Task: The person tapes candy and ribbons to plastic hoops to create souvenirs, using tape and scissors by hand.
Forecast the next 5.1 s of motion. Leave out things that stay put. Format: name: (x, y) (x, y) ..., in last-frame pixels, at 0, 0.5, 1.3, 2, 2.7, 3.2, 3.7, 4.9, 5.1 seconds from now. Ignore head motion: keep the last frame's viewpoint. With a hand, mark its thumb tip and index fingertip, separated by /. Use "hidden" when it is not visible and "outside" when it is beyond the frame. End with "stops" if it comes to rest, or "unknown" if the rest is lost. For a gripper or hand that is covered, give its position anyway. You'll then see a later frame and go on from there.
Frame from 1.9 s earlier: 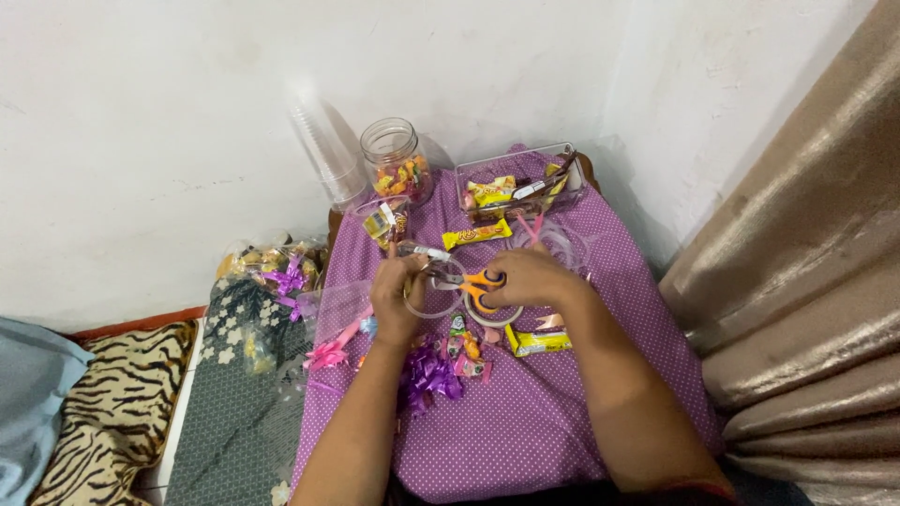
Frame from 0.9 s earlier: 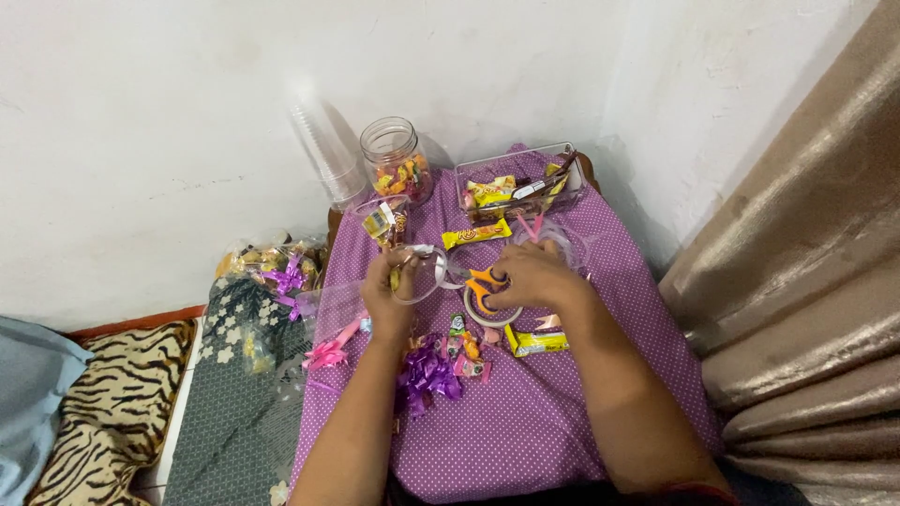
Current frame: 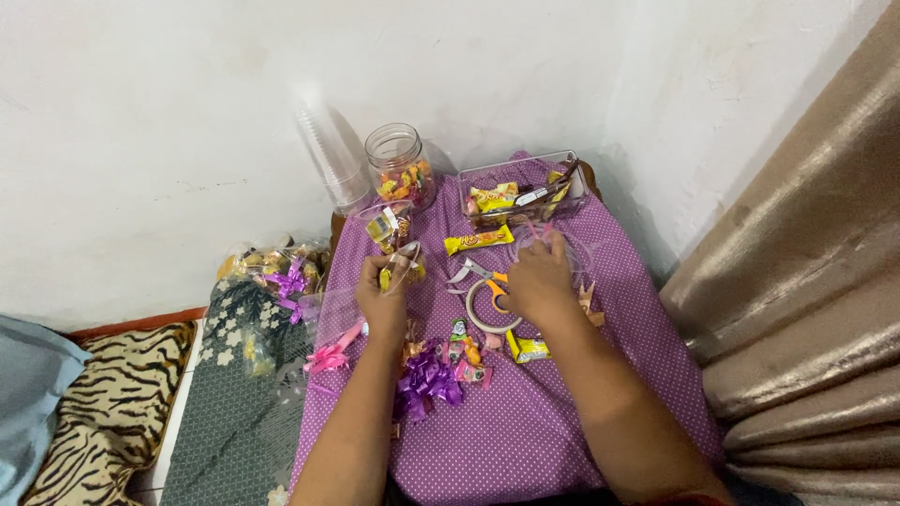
clear plastic cup with taped snacks: (402, 271) (411, 272) (417, 272) (426, 276) (428, 272) (437, 274) (437, 270) (433, 262) (432, 262)
left hand: (410, 254)/(399, 259) (423, 264)/(407, 253) (442, 267)/(431, 255) (443, 271)/(435, 263) (441, 275)/(408, 234) (410, 267)/(384, 231) (378, 272)/(368, 230) (449, 283)/(427, 252) (451, 283)/(428, 253)
right hand: (499, 299)/(521, 277) (494, 291)/(522, 279) (451, 268)/(446, 232) (453, 260)/(445, 255) (447, 284)/(439, 241) (441, 284)/(438, 239) (447, 279)/(450, 237) (476, 259)/(470, 248) (471, 274)/(472, 266)

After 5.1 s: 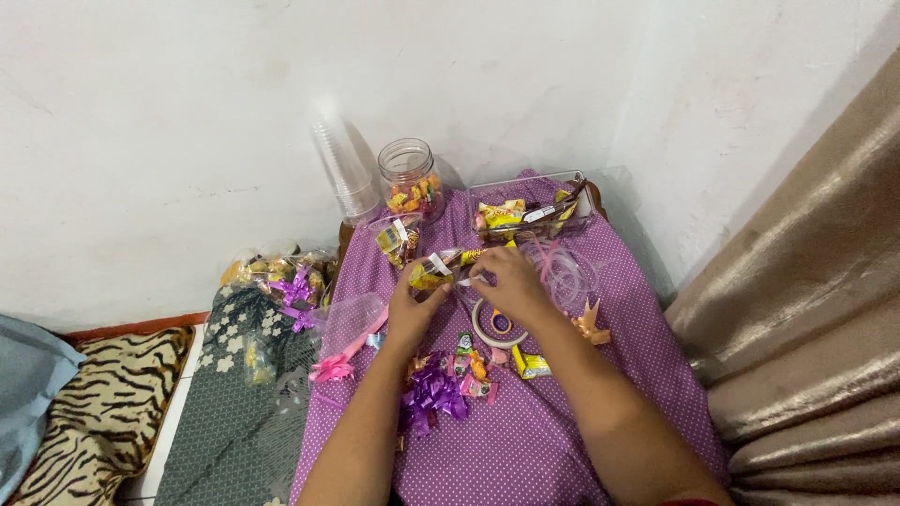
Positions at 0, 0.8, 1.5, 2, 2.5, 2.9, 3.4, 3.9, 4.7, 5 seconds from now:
clear plastic cup with taped snacks: (437, 271) (428, 278) (427, 276) (409, 273) stops
left hand: (456, 293)/(433, 262) (444, 279)/(431, 269) (437, 275)/(422, 266) (415, 279)/(403, 274) (422, 282)/(404, 275) stops
right hand: (475, 284)/(476, 277) (472, 287)/(474, 283) (472, 288)/(471, 283) (476, 287)/(475, 282) (478, 287)/(477, 285) (481, 288)/(486, 287) (483, 287)/(484, 287) (484, 292)/(481, 281) (491, 296)/(484, 279) (492, 294)/(482, 277)

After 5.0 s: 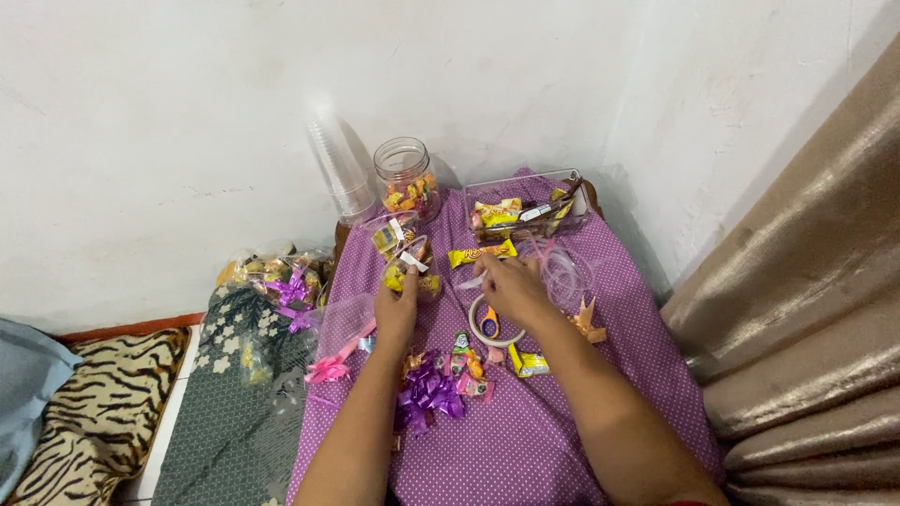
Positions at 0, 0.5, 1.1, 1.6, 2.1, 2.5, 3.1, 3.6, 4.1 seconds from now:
clear plastic cup with taped snacks: (412, 273) (415, 272) (432, 278) (472, 227) (441, 210) (439, 222) (420, 225) stops
clear plastic cup: (343, 320) (343, 320) (343, 320) (343, 320) (343, 320) (343, 320) (343, 320) (357, 300) (417, 272)
left hand: (420, 277)/(402, 270) (428, 273)/(412, 263) (421, 275)/(414, 249) (398, 273)/(416, 254) (404, 268)/(420, 253) (412, 267)/(427, 255) (437, 271)/(438, 260) (458, 280)/(444, 268) (440, 284)/(414, 281)
right hand: (490, 295)/(480, 277) (469, 278)/(467, 260) (442, 303)/(452, 270) (466, 246)/(487, 237) (442, 231)/(470, 218) (449, 240)/(474, 217) (429, 281)/(430, 267) (379, 310)/(347, 319) (438, 249)/(432, 248)

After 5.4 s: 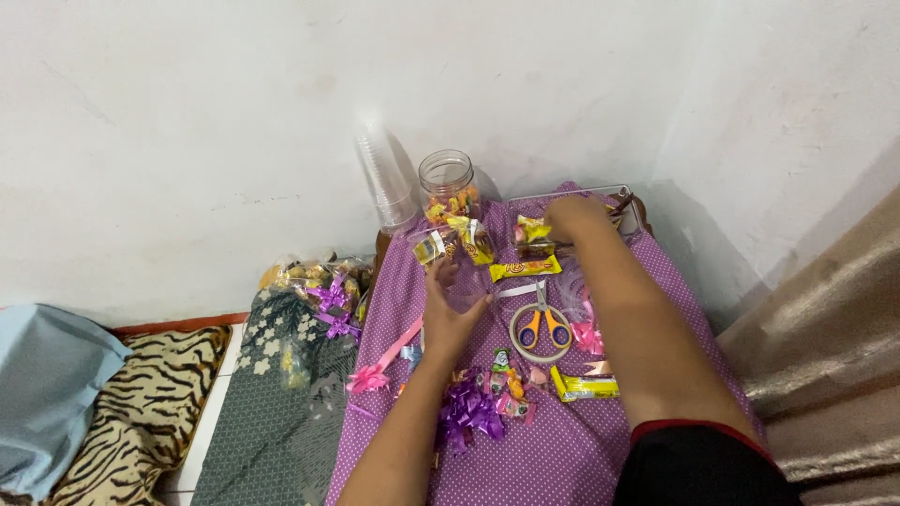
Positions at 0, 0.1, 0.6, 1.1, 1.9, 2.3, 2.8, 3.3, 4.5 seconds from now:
yellow snack packet: (537, 229) (539, 218) (482, 240) (466, 286) (464, 282) (463, 287) (458, 282) (457, 281) (463, 287)
green and white wrapped candy: (501, 361) (501, 361) (501, 361) (501, 361) (501, 361) (501, 361) (501, 361) (501, 361) (491, 346)
left hand: (492, 300)/(442, 260) (492, 300)/(443, 259) (495, 301)/(448, 261) (494, 299)/(452, 258) (502, 309)/(461, 254) (497, 308)/(469, 258) (481, 300)/(464, 268) (487, 297)/(460, 267) (450, 279)/(460, 262)
right hand: (550, 236)/(551, 227) (544, 225)/(549, 215) (491, 240)/(484, 196) (464, 287)/(456, 267) (477, 285)/(463, 284) (471, 287)/(466, 281) (470, 306)/(478, 306) (485, 328)/(490, 326) (494, 356)/(479, 348)

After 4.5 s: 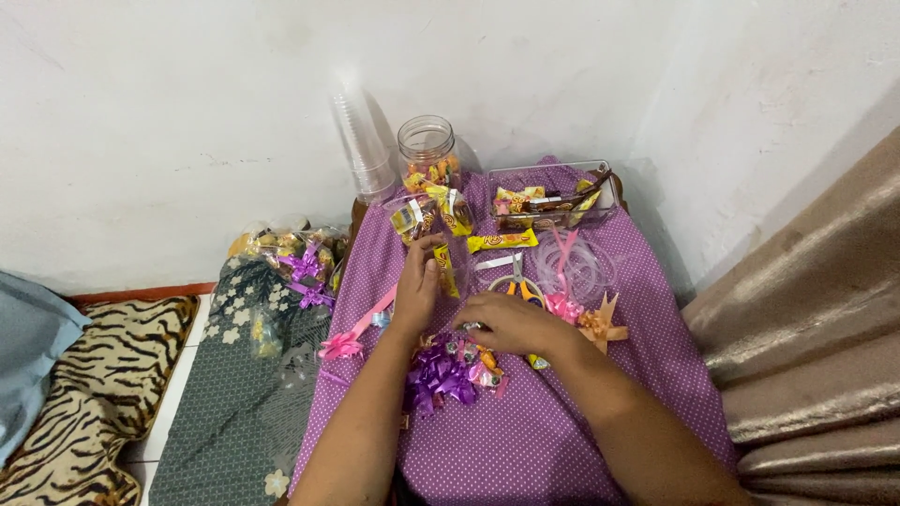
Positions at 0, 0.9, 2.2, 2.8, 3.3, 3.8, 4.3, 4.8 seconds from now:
green and white wrapped candy: (472, 327) (472, 333) (466, 291) (463, 291) (461, 289) hidden hidden hidden
orange and pink wrapped candy: (488, 358) (488, 358) (488, 358) (480, 342) (473, 329) (479, 260) hidden hidden
left hand: (431, 258)/(442, 241) (424, 260)/(444, 243) (434, 270)/(459, 253) (427, 264)/(451, 252) (431, 269)/(454, 249) (437, 280)/(463, 252) (443, 275)/(459, 244) (469, 286)/(442, 224)
right hand: (473, 337)/(458, 329) (475, 348)/(461, 344) (466, 284)/(470, 277) (487, 350)/(478, 350) (475, 339)/(465, 335) (480, 264)/(479, 246) (486, 267)/(482, 248) (480, 285)/(481, 247)

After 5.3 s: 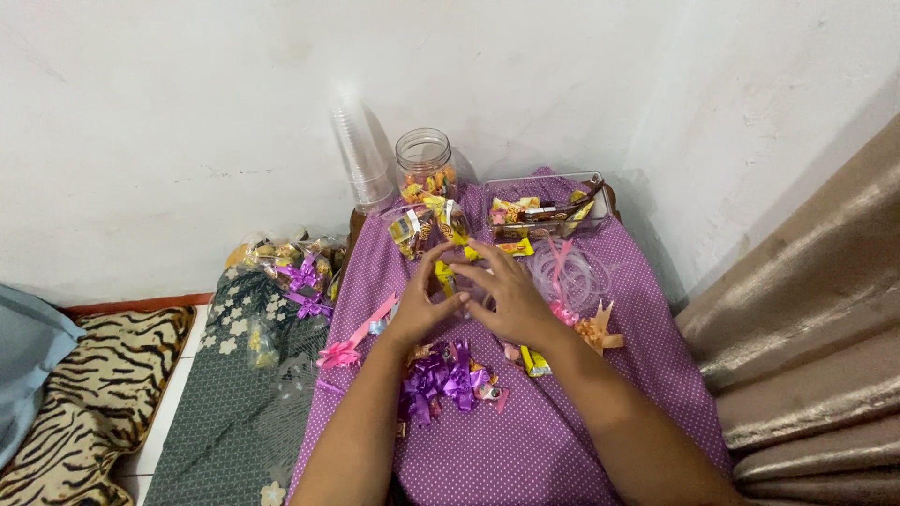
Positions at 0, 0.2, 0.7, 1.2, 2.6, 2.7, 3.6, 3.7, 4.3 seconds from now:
clear plastic cup: (453, 280) (453, 281) (456, 291) (458, 295) stops
yellow snack packet: (444, 275) (447, 278) (457, 280) (463, 288) (460, 287) (460, 288) (467, 292) stops
left hand: (473, 302)/(456, 243) (480, 306)/(464, 248) (473, 299)/(464, 267) (432, 276)/(469, 271) (471, 305)/(461, 246) (469, 306)/(463, 249) (461, 298)/(462, 259) (463, 296)/(466, 264) (466, 293)/(463, 268)
right hand: (470, 304)/(449, 267) (468, 312)/(448, 275) (474, 301)/(460, 274) (470, 283)/(476, 281) (471, 293)/(472, 286) (471, 294)/(472, 286) (467, 314)/(476, 294) (469, 310)/(479, 296) (473, 286)/(477, 286)

